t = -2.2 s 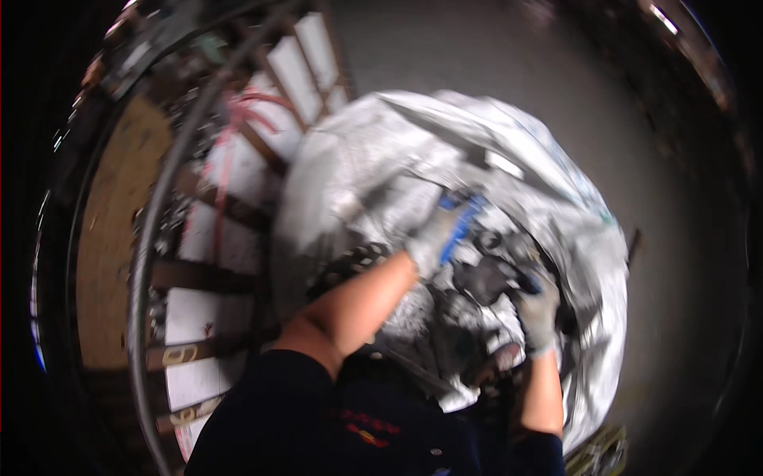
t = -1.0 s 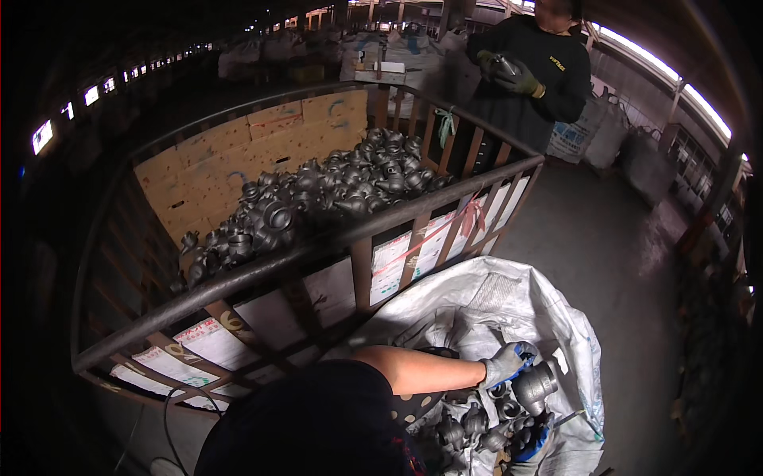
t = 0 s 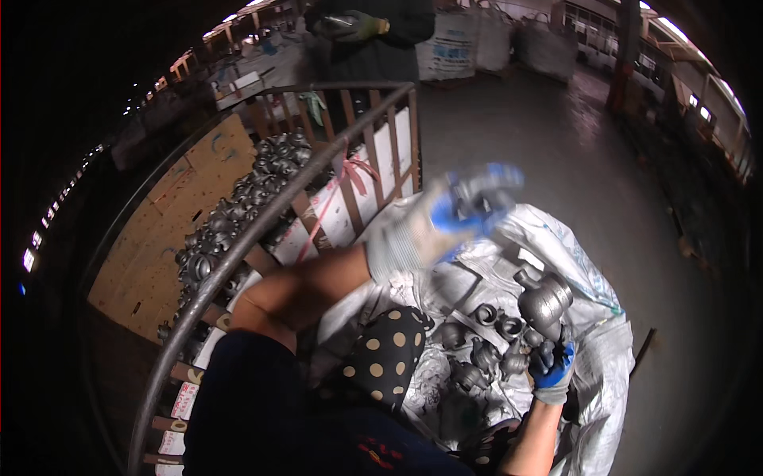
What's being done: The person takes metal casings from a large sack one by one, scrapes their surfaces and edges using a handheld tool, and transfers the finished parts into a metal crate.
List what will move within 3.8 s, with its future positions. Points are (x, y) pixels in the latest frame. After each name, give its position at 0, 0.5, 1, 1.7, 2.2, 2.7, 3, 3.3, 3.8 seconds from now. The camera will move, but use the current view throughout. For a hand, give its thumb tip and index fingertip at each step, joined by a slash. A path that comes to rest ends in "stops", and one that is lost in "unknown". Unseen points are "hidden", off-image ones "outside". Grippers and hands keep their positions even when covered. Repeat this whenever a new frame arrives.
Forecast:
grey metal casing: (545, 302) (532, 294) (513, 295) (514, 300) (519, 290) (522, 288) (523, 288) (527, 288) (529, 298)
thin metal scraping tool: (561, 339) (581, 325) (553, 314) (557, 321) (569, 319) (571, 315) (570, 314) (570, 317) (577, 320)
left hand: (499, 215)/(512, 179) (518, 270)/(528, 269) (497, 270)/(510, 273) (499, 274)/(513, 279) (502, 264)/(512, 266) (508, 265)/(516, 262) (509, 267)/(515, 263) (513, 263)/(524, 257) (515, 269)/(523, 264)
right hand: (568, 339)/(559, 327) (547, 327)/(550, 318) (543, 325)/(548, 310) (544, 325)/(547, 314) (539, 326)/(543, 312) (546, 319)/(546, 309) (541, 320)/(545, 308) (553, 320)/(546, 325) (555, 327)/(551, 320)

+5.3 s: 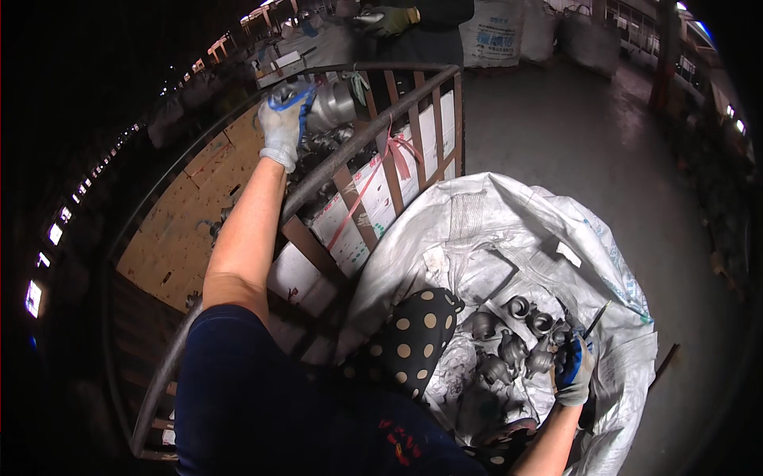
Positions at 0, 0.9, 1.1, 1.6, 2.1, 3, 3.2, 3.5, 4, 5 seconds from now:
grey metal casing: (480, 408) (480, 408) (480, 408) (471, 366) (556, 327) (568, 279) (562, 275) (558, 281) stops
thin metal scraping tool: (593, 325) (615, 337) (618, 357) (609, 344) (601, 333) (601, 319) (604, 314) (568, 299) (561, 302) (557, 299)
left hand: (303, 90)/(302, 86) (509, 374)/(516, 358) (482, 386)/(501, 369) (474, 367)/(477, 355) (551, 316)/(556, 313) (549, 257)/(556, 247) (545, 252)/(556, 252) (547, 260)/(561, 264) stops
right hand: (564, 347)/(568, 332) (582, 358)/(594, 341) (575, 372)/(587, 359) (588, 359)/(584, 352) (580, 342)/(584, 337) (576, 321)/(574, 311) (579, 318)/(578, 312) (565, 318)/(578, 295) (559, 323)/(574, 299) (553, 323)/(571, 298)

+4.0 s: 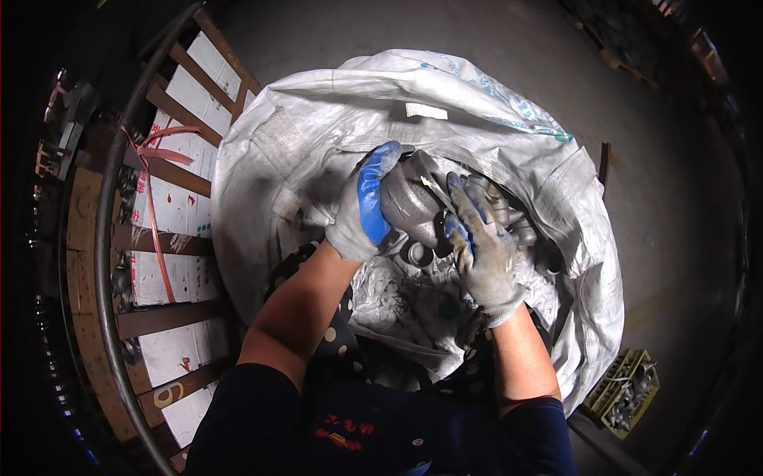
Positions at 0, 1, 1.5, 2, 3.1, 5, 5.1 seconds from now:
grey metal casing: (414, 200) (403, 197) (394, 185) (343, 162) (371, 157) (252, 136) (242, 133)
thin metal scraping tool: (439, 195) (431, 195) (431, 186) (429, 191) (419, 180) (493, 182) (499, 178)
left hand: (390, 158)/(419, 151) (383, 155)/(409, 149) (388, 157)/(394, 142) (383, 165)/(396, 146) (367, 156)/(383, 143) (380, 143)/(403, 125) (379, 151)/(395, 127)
right hand: (453, 223)/(457, 182) (445, 227)/(450, 183) (442, 218)/(444, 179) (440, 223)/(442, 184) (430, 213)/(435, 177) (483, 200)/(467, 200) (485, 191)/(472, 198)

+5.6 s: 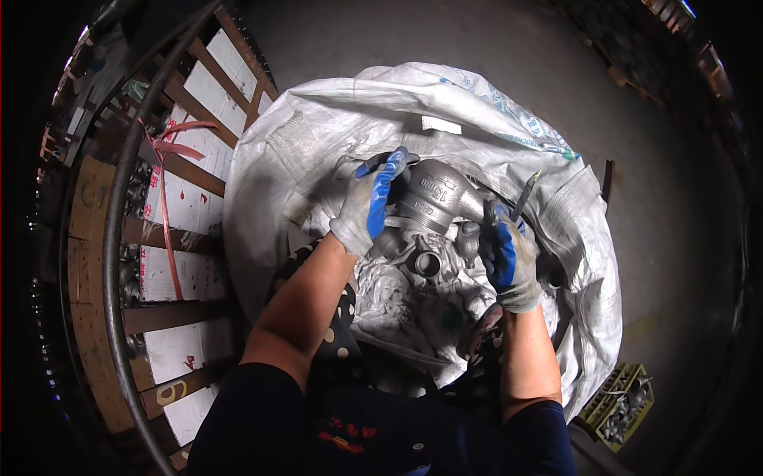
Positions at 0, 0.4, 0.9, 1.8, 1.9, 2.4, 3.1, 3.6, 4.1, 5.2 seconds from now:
grey metal casing: (435, 196) (442, 192) (452, 193) (449, 214) (451, 225) (427, 220) (418, 214) (417, 212) (413, 211) (434, 222)
thin metal scraping tool: (525, 198) (532, 202) (534, 202) (540, 205) (535, 205) (496, 205) (456, 220) (453, 217) (452, 224) (490, 195)
left hand: (400, 161)/(410, 158) (401, 164)/(419, 160) (409, 169)/(418, 174) (401, 181)/(412, 172) (414, 199)/(425, 183) (403, 209)/(410, 201) (393, 202)/(398, 196) (396, 214)/(387, 188) (390, 211)/(387, 195) (417, 230)/(424, 216)
right hand: (483, 234)/(483, 208) (496, 220)/(491, 205) (499, 223)/(497, 223) (500, 222)/(495, 216) (501, 225)/(495, 218) (499, 239)/(497, 215) (476, 261)/(471, 231) (481, 263)/(476, 236) (480, 263)/(473, 239) (456, 220)/(458, 205)

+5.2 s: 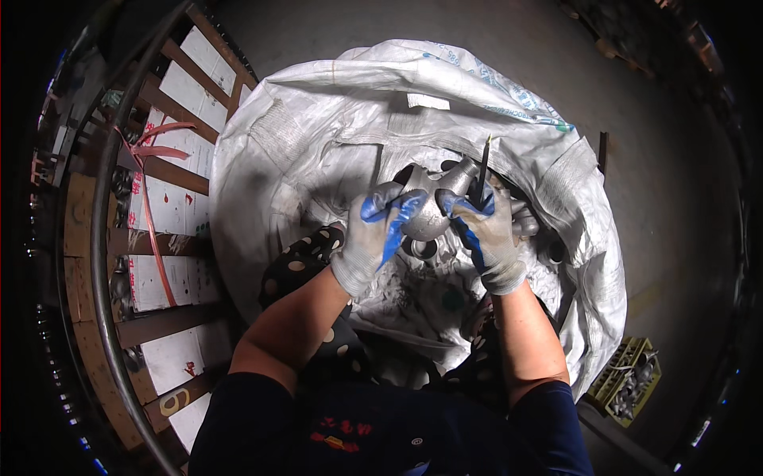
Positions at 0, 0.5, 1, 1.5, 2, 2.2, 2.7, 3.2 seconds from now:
grey metal casing: (426, 202) (429, 204) (425, 200) (426, 213) (428, 213) (432, 217) (441, 215) (437, 226)
thin metal scraping tool: (483, 170) (516, 175) (508, 203) (483, 203) (524, 182) (509, 183) (529, 173) (498, 180)
left hand: (407, 212)/(414, 196) (402, 200)/(411, 190) (409, 216)/(414, 194) (407, 190)/(429, 184) (398, 175)/(427, 181) (402, 178)/(429, 182) (408, 185)/(431, 191) (426, 221)/(438, 209)
right hand: (449, 198)/(449, 182) (467, 203)/(472, 173) (480, 214)/(477, 183) (470, 215)/(471, 181) (499, 196)/(489, 176) (491, 200)/(482, 181) (502, 185)/(507, 163) (471, 201)/(480, 168)

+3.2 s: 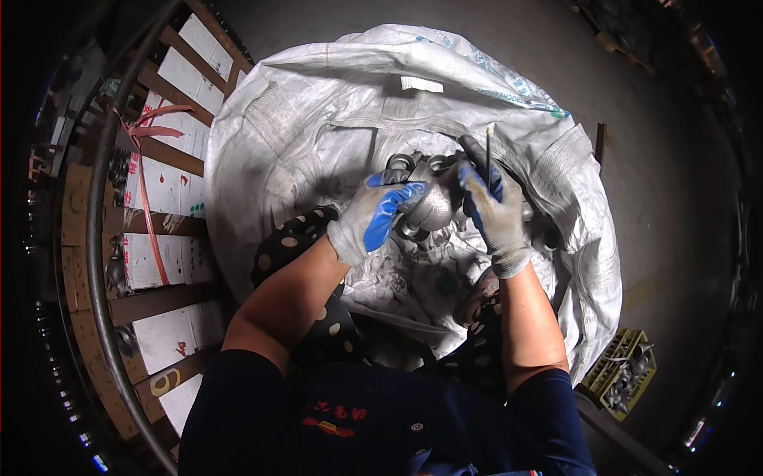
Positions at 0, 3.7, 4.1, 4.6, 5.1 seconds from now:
grey metal casing: (412, 234) (409, 230) (413, 218) (420, 197) (420, 150)
thin metal scraping tool: (489, 157) hidden (449, 155) (525, 146) (484, 160)
left hand: (415, 197)/(428, 186) (423, 227)/(424, 223) (476, 258)/(481, 258) (422, 204)/(432, 193) (399, 150)/(402, 131)
right hand: (461, 177)/(471, 145) (494, 198)/(484, 181) (454, 193)/(446, 173) (497, 178)/(492, 159) (462, 193)/(457, 172)

